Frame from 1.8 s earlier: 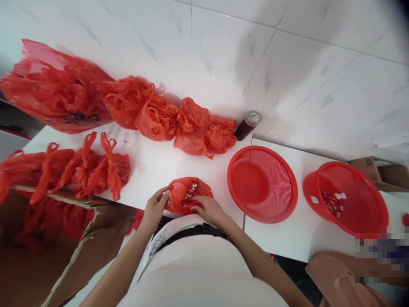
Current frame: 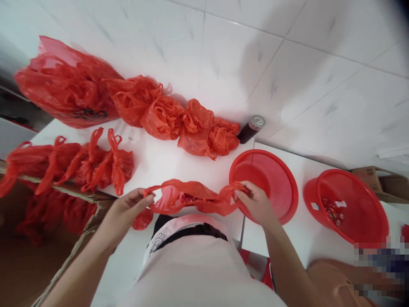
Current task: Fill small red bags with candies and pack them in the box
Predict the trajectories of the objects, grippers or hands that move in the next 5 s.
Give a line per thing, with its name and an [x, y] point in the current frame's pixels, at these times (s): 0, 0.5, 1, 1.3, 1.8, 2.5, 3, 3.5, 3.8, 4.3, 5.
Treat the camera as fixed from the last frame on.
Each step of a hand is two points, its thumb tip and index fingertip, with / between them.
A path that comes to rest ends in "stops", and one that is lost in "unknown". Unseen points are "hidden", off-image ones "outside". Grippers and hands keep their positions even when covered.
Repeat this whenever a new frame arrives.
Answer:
small red plastic bag: [192, 198] [197, 195] [203, 211] [196, 205] [188, 218] [199, 214] [204, 200] [201, 225] [202, 221] [205, 221] [191, 211]
right hand: [239, 192]/[236, 192] [240, 196]/[244, 195] [203, 211]/[197, 202] [216, 211]/[211, 212] [199, 232]/[193, 224] [210, 203]/[206, 207] [244, 182]/[239, 184] [220, 193]/[217, 198] [229, 189]/[224, 191] [231, 196]/[227, 199] [236, 186]/[232, 191]

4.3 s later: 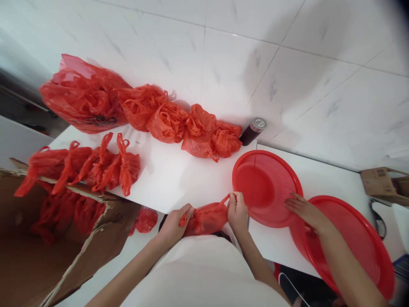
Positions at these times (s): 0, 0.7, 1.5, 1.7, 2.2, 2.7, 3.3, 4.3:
small red plastic bag: [207, 218] [195, 209] [191, 201] [195, 197] [135, 174] [138, 170] stops
left hand: [193, 208]/[188, 220] [171, 214]/[181, 218] [188, 213]/[190, 204] [184, 202]/[186, 203] [139, 172]/[139, 172] [142, 179]/[135, 173] [130, 169]/[129, 167] [183, 174]/[184, 175]
right hand: [233, 195]/[230, 199] [238, 186]/[234, 191] [210, 188]/[210, 194] [218, 189]/[217, 191] [220, 197]/[220, 199] [214, 202]/[214, 204] [216, 203]/[215, 206] [240, 133]/[237, 134]

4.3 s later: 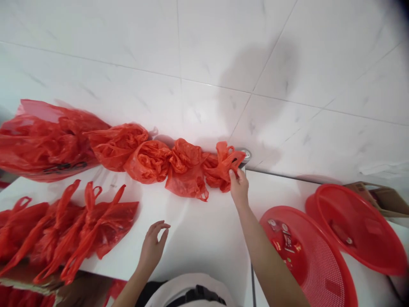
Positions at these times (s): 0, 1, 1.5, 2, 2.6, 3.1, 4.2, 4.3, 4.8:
small red plastic bag: [228, 160] [218, 241] [201, 258] [207, 258] [236, 207] [238, 270] [239, 265] [241, 274] [222, 264]
handful of wrapped candies: [285, 236] [285, 236] [285, 236] [285, 236] [285, 236] hidden [286, 237] [252, 252] [221, 251]
left hand: [168, 229]/[170, 228] [179, 244]/[176, 241] [187, 260]/[187, 262] [191, 252]/[192, 245] [174, 258]/[184, 245] [204, 278]/[211, 240] [212, 271]/[212, 237] [215, 274]/[217, 238] [197, 273]/[204, 238]
right hand: [228, 173]/[226, 173] [266, 253]/[266, 246] [224, 247]/[218, 247] [219, 253]/[217, 232] unknown

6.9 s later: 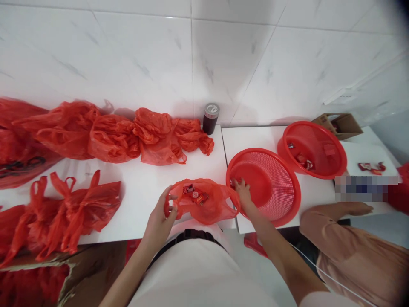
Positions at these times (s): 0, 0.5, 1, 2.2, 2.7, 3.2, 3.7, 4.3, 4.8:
small red plastic bag: [202, 201] [201, 202] [200, 202] [194, 205] [197, 209] [182, 214] [168, 229] [152, 231] [163, 234]
left hand: [176, 206]/[173, 187] [175, 205]/[170, 187] [173, 205]/[168, 187] [172, 208]/[165, 189] [165, 218]/[163, 224] [127, 237]/[129, 237] [168, 221]/[176, 231] [146, 217]/[158, 226] [153, 221]/[163, 213]

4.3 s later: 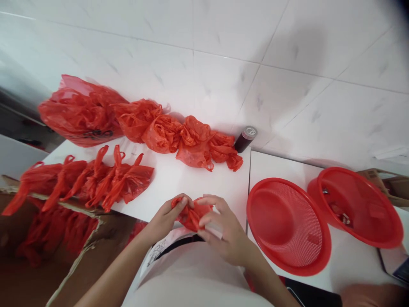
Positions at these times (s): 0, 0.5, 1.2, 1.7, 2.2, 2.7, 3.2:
small red plastic bag: [192, 213] [194, 221] [199, 215] [199, 218] [201, 221] [203, 221] [195, 210]
left hand: [190, 200]/[194, 212] [188, 207]/[197, 203] [186, 222]/[195, 234] [198, 217]/[197, 210] [197, 213]/[191, 226] [189, 207]/[190, 220] [178, 204]/[180, 214]
right hand: [201, 228]/[197, 226] [197, 209]/[191, 210] [209, 212]/[213, 210] [203, 220]/[205, 218] [210, 218]/[217, 216] [218, 212]/[226, 220] [222, 203]/[224, 213]

